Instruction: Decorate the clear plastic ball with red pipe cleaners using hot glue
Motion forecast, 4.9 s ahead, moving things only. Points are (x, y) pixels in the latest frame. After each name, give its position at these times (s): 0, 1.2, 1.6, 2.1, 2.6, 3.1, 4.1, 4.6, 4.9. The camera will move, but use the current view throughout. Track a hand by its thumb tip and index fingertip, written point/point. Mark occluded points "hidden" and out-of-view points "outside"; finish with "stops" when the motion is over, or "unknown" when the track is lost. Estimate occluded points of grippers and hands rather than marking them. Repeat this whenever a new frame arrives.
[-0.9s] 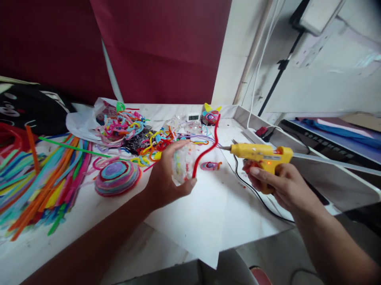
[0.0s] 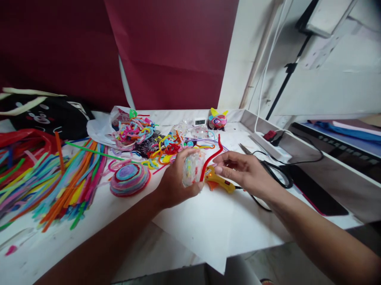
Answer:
clear plastic ball: (193, 169) (198, 174) (197, 175) (197, 173) (204, 164) (218, 130) (211, 127) (215, 121) (207, 124)
red pipe cleaner: (211, 158) (215, 158) (213, 157) (212, 160) (224, 156) (228, 141) (230, 140) (234, 135) (224, 137)
left hand: (203, 186)/(196, 152) (202, 191)/(204, 155) (200, 191)/(203, 154) (199, 192)/(207, 154) (201, 186)/(207, 146) (190, 140)/(180, 136) (216, 139)/(212, 142) (231, 136)/(227, 135) (217, 135)/(215, 138)
right hand: (215, 168)/(215, 166) (206, 167)/(219, 170) (207, 168)/(215, 165) (209, 167)/(210, 154) (223, 165)/(217, 148) (233, 137)/(237, 130) (223, 141)/(230, 132) (228, 136)/(233, 130) (219, 139)/(227, 132)

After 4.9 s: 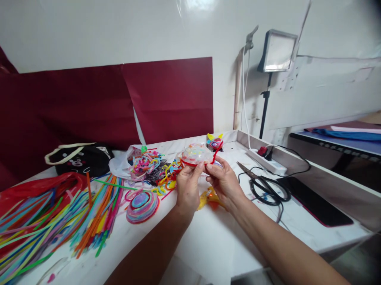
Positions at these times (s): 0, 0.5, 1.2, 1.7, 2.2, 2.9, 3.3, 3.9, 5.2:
clear plastic ball: (197, 155) (191, 161) (184, 164) (183, 164) (180, 166) (187, 167) (191, 169) (194, 171) (194, 171)
red pipe cleaner: (211, 163) (203, 171) (195, 173) (195, 172) (189, 177) (198, 179) (198, 179) (198, 181) (205, 180)
left hand: (204, 163)/(205, 164) (194, 169)/(193, 174) (187, 171)/(185, 176) (186, 171)/(184, 175) (188, 175)/(188, 179) (191, 175)/(190, 179) (195, 177)/(194, 180) (200, 178)/(198, 179) (199, 177)/(194, 177)
right hand: (206, 165)/(215, 157) (207, 172)/(210, 168) (215, 193)/(213, 191) (212, 199)/(211, 199) (211, 196)/(209, 199) (207, 189)/(204, 182) (202, 182)/(204, 180) (204, 182)/(206, 182) (209, 182)/(211, 186)

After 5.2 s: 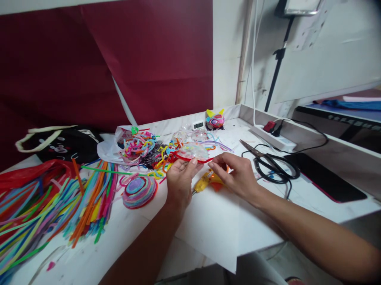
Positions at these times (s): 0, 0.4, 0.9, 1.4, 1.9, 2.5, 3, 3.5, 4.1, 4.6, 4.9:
red pipe cleaner: (206, 162) (209, 161) (211, 161) (212, 161) (214, 159) (213, 160) (213, 159) (213, 159) (213, 160) (211, 161) (213, 158)
left hand: (199, 159)/(193, 159) (200, 159)/(195, 159) (202, 161)/(197, 160) (203, 161)/(198, 161) (206, 163)/(200, 160) (206, 163)/(200, 162) (206, 163)/(199, 161) (207, 163)/(200, 160) (209, 165)/(199, 160) (205, 163)/(198, 158) (206, 163)/(198, 158)

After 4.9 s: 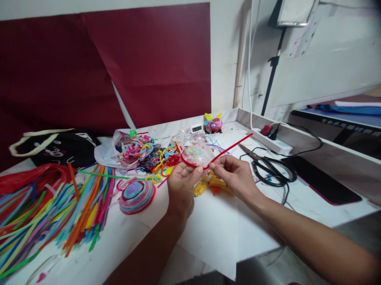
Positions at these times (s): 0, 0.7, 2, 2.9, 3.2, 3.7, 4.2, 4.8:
left hand: (205, 167)/(196, 162) (207, 169)/(198, 165) (209, 172)/(201, 169) stops
right hand: (208, 166)/(213, 169) (207, 170)/(214, 171) (215, 172)/(215, 175) stops

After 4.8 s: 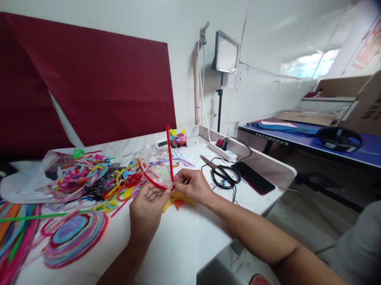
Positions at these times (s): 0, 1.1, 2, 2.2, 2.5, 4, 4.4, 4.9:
clear plastic ball: (158, 176) (158, 179) (159, 179) (159, 180) (159, 181) (151, 181) (155, 174) (165, 168)
red pipe cleaner: (172, 178) (172, 180) (173, 180) (173, 181) (172, 182) (163, 178) (167, 169) (178, 163)
left hand: (171, 190)/(161, 188) (172, 191)/(164, 191) (172, 193)/(165, 190) (173, 193)/(165, 189) (173, 193)/(165, 189) (166, 188)/(158, 186) (173, 179)/(163, 184) (182, 173)/(174, 175)
right hand: (177, 185)/(174, 185) (176, 187)/(175, 187) (176, 189)/(176, 188) (177, 187)/(176, 189) (178, 187)/(175, 189) (167, 188)/(167, 187) (171, 179)/(171, 177) (180, 170)/(179, 169)

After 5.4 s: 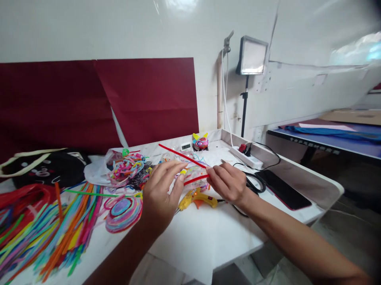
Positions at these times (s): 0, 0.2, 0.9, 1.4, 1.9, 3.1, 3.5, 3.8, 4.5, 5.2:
clear plastic ball: (194, 176) (194, 179) (197, 183) (198, 190) (202, 194) (202, 195) (204, 194) (204, 193) (204, 187) (198, 172)
red pipe cleaner: (205, 169) (204, 172) (205, 176) (206, 181) (210, 183) (210, 183) (212, 181) (213, 181) (213, 178) (209, 166)
left hand: (181, 178)/(188, 167) (184, 171)/(194, 161) (184, 186)/(193, 179) (183, 196)/(196, 191) (182, 204)/(203, 195) (185, 202)/(203, 199) (185, 209)/(202, 197) (192, 214)/(196, 198) (187, 202)/(196, 191) (213, 181)/(212, 176)
right hand: (208, 177)/(205, 172) (208, 182)/(204, 177) (209, 186)/(207, 179) (211, 191)/(209, 183) (217, 193)/(213, 186) (217, 187)/(214, 182) (218, 189)/(216, 181) (215, 192)/(216, 180) (217, 189)/(216, 181) (214, 178)/(212, 170)

